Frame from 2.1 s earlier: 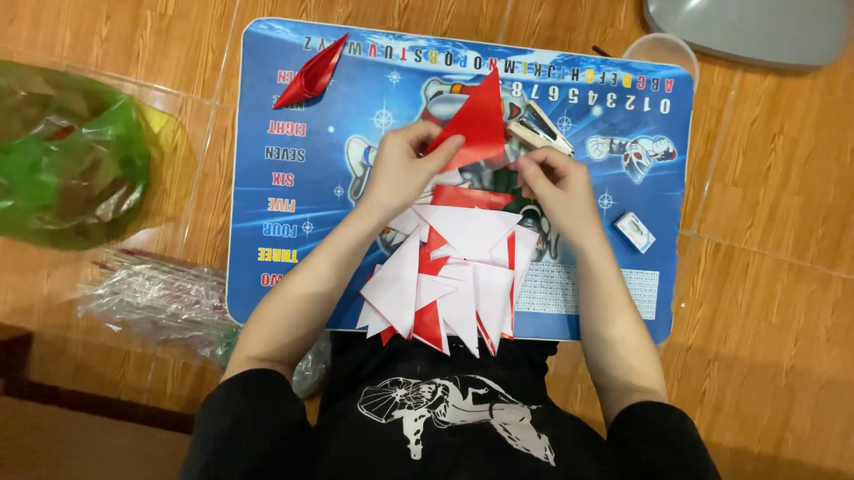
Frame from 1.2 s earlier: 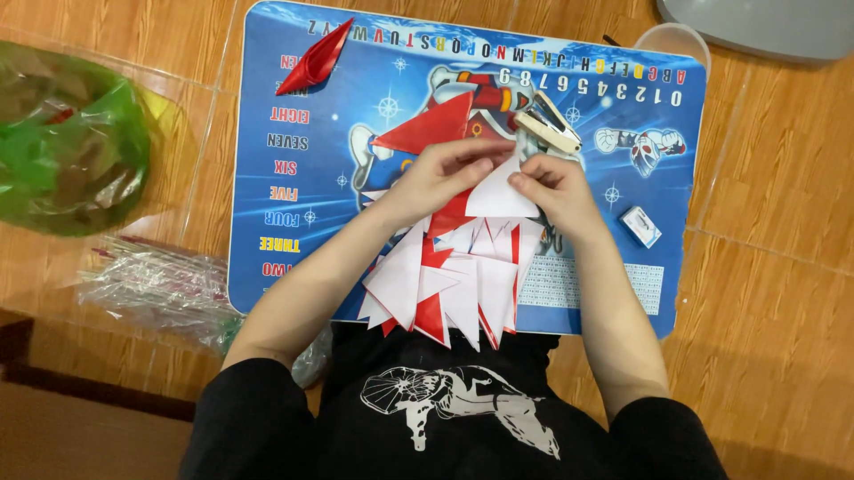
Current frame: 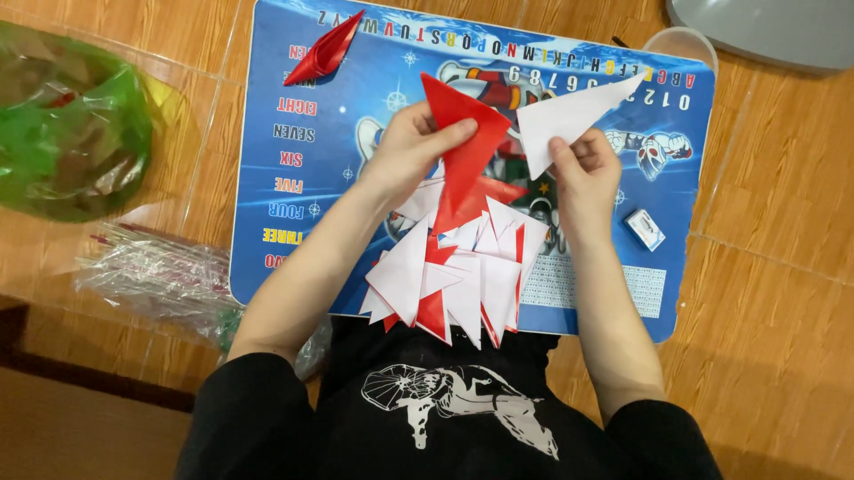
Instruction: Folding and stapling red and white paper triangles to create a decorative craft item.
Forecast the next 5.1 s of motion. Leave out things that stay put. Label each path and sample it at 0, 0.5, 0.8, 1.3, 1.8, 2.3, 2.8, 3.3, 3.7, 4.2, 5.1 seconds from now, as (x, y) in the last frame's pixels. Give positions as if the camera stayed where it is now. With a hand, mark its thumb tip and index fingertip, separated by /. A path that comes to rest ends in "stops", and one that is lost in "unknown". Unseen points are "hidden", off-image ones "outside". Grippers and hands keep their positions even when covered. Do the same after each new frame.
red and white paper triangle: (470, 133) (481, 143) (467, 132) (495, 121) (490, 111) (492, 102) (469, 141) (500, 160) stops
red and white paper triangle: (567, 120) (542, 153) (547, 151) (505, 160) (526, 144) (502, 149) (501, 159) stops
left hand: (468, 123)/(474, 113) (480, 135)/(486, 131) (463, 126)/(474, 118) (491, 157)/(498, 114) (479, 139)/(491, 139) (467, 122)/(496, 135) (492, 158)/(500, 141) (491, 154)/(501, 153) (491, 155)/(499, 157) stops
right hand: (557, 142)/(560, 135) (508, 173)/(516, 141) (565, 150)/(560, 131) (500, 172)/(510, 139) (531, 149)/(549, 125) (523, 171)/(517, 168) (530, 151)/(526, 142) stops

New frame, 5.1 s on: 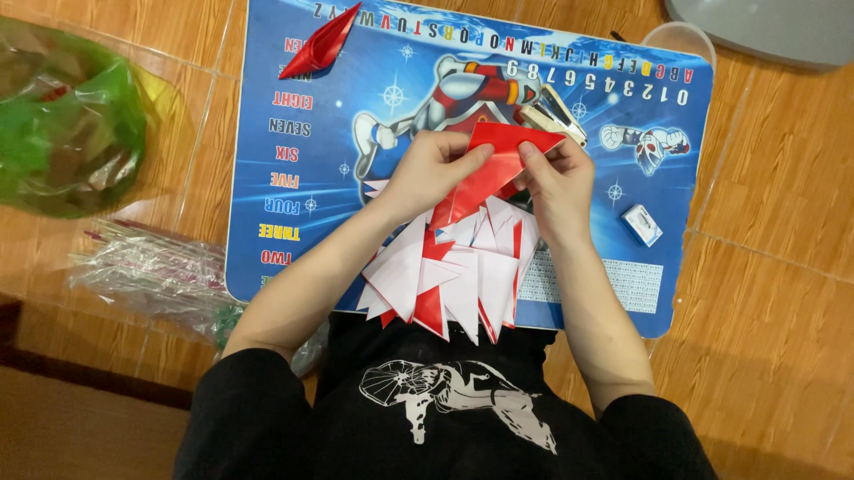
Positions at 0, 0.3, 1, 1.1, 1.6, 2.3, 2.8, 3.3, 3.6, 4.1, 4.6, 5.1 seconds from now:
red and white paper triangle: (500, 156) (500, 164) (501, 150) (500, 144) (492, 114) (473, 111) (466, 110) (495, 145) (504, 150) (497, 154) (506, 133) (506, 149)
red and white paper triangle: (502, 156) (500, 164) (501, 150) (500, 144) (492, 114) (473, 111) (466, 110) (495, 145) (504, 150) (497, 154) (506, 133) (506, 149)
left hand: (486, 151)/(494, 158) (487, 159)/(485, 167) (468, 137)/(471, 132) (465, 133)/(467, 123) (456, 92)/(466, 95) (453, 88)/(467, 86) (462, 90)/(470, 74) (492, 133)/(500, 110) (501, 151)/(510, 126) (495, 145)/(509, 128) (491, 140)/(505, 122) (495, 147)/(512, 128)
right hand: (529, 145)/(527, 139) (532, 149)/(543, 124) (527, 137)/(530, 131) (524, 130)/(523, 127) (520, 109)/(517, 106) (500, 130)/(506, 121) (476, 150)/(477, 138) (526, 112)/(520, 100) (540, 125)/(525, 123) (535, 116)/(532, 110) (539, 111)/(533, 107) (548, 111)/(540, 107)

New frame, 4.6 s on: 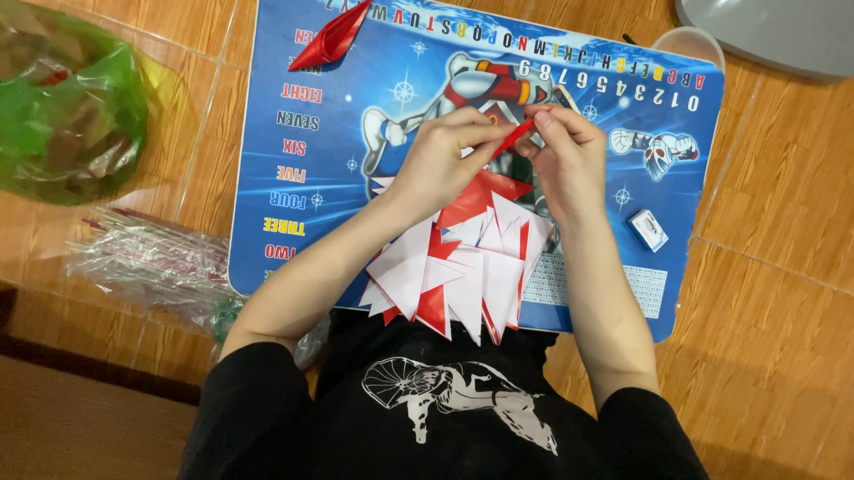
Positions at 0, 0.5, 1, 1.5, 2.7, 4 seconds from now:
red and white paper triangle: (512, 139) (513, 155) (504, 153) (505, 144) (499, 90) (514, 122)
red and white paper triangle: (512, 139) (513, 155) (504, 153) (505, 144) (499, 90) (514, 122)
left hand: (497, 145)/(512, 128) (502, 152)/(520, 134) (502, 142)/(512, 127) (507, 151)/(509, 136) (474, 108)/(468, 115) (512, 151)/(516, 168)
right hand: (545, 117)/(539, 113) (555, 118)/(548, 114) (537, 122)/(533, 124) (520, 132)/(521, 136) (574, 117)/(577, 120) (532, 134)/(532, 139)

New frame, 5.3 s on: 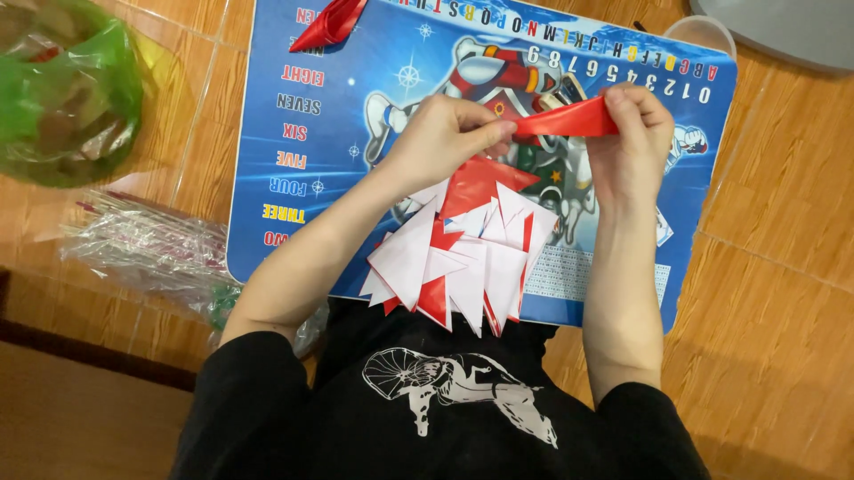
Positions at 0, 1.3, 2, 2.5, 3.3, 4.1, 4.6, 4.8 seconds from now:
red and white paper triangle: (571, 120) (525, 130) (520, 105) (507, 126) (520, 103) (529, 105) (530, 129) (528, 124)
red and white paper triangle: (571, 120) (525, 130) (520, 105) (507, 126) (520, 103) (529, 105) (530, 129) (528, 124)
left hand: (507, 131)/(505, 135) (501, 107)/(497, 90) (512, 135)/(510, 70) (503, 132)/(517, 76) (479, 98)/(471, 97) (498, 126)/(502, 109) (508, 156)/(514, 134) (508, 133)/(515, 109)
right hand: (619, 92)/(614, 100) (563, 110)/(565, 120) (547, 110)/(544, 108) (521, 135)/(525, 131) (492, 142)/(506, 121) (524, 130)/(520, 123) (533, 123)/(523, 117) (535, 123)/(522, 124)

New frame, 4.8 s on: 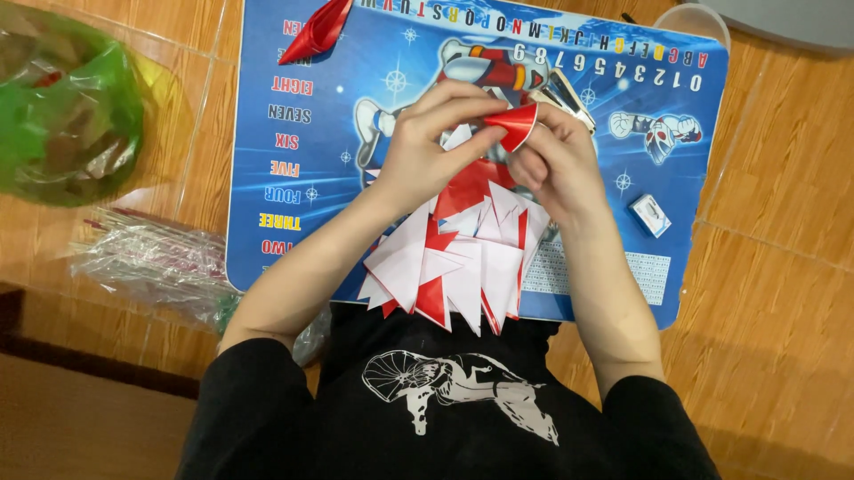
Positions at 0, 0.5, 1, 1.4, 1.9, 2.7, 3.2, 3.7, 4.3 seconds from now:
red and white paper triangle: (515, 124) (500, 115) (503, 132) (507, 112) (507, 111) (505, 125) (504, 128) (490, 112) (492, 114)
red and white paper triangle: (515, 124) (500, 115) (503, 132) (507, 112) (507, 111) (505, 125) (504, 128) (490, 112) (492, 114)
cream stapler: (564, 99) (564, 99) (564, 99) (564, 99) (564, 99) (564, 99) (564, 99) (551, 101) (519, 138)
left hand: (495, 133)/(500, 109) (477, 105)/(484, 87) (479, 119)/(487, 105) (487, 118)/(493, 79) (486, 113)/(497, 94) (492, 114)/(485, 120) (492, 115)/(489, 120) (468, 91)/(468, 102) (479, 105)/(471, 111)
right hand: (523, 123)/(510, 124) (520, 123)/(511, 126) (516, 131)/(512, 131) (507, 137)/(509, 127) (503, 138)/(517, 127) (532, 118)/(523, 138) (531, 119)/(517, 134) (541, 110)/(579, 67) (520, 166)/(518, 133)

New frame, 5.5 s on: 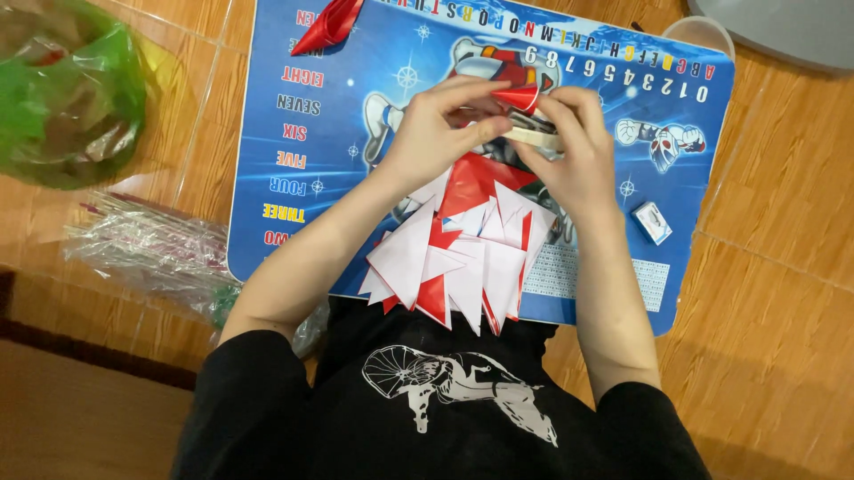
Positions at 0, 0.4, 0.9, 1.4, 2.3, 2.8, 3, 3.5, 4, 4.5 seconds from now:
red and white paper triangle: (518, 97) (488, 60) (509, 91) (526, 117) (506, 118) (555, 108) (553, 108) (542, 110) (528, 112) (530, 115)
red and white paper triangle: (518, 97) (488, 60) (509, 91) (526, 117) (506, 118) (555, 108) (553, 108) (542, 110) (528, 112) (530, 115)
cream stapler: (531, 129) (558, 115) (579, 115) stops
red folded paper cone stack: (330, 24) (330, 24) (330, 24) (330, 24) (330, 24) (341, 17) (448, 60) (504, 115) (514, 115) (522, 113)
left hand: (501, 124)/(504, 92) (447, 56)/(447, 33) (478, 89)/(484, 60) (503, 135)/(519, 90) (486, 93)/(488, 75) (335, 35)/outside (441, 90)/(436, 52) (493, 147)/(499, 96) (500, 148)/(507, 99) (501, 147)/(517, 94)
right hand: (516, 140)/(539, 101) (550, 134)/(566, 92) (516, 140)/(517, 102) (490, 168)/(499, 150) (475, 176)/(488, 168) (499, 149)/(522, 143) (504, 144)/(524, 139) (495, 152)/(509, 133) (481, 166)/(495, 154) (500, 150)/(490, 142)

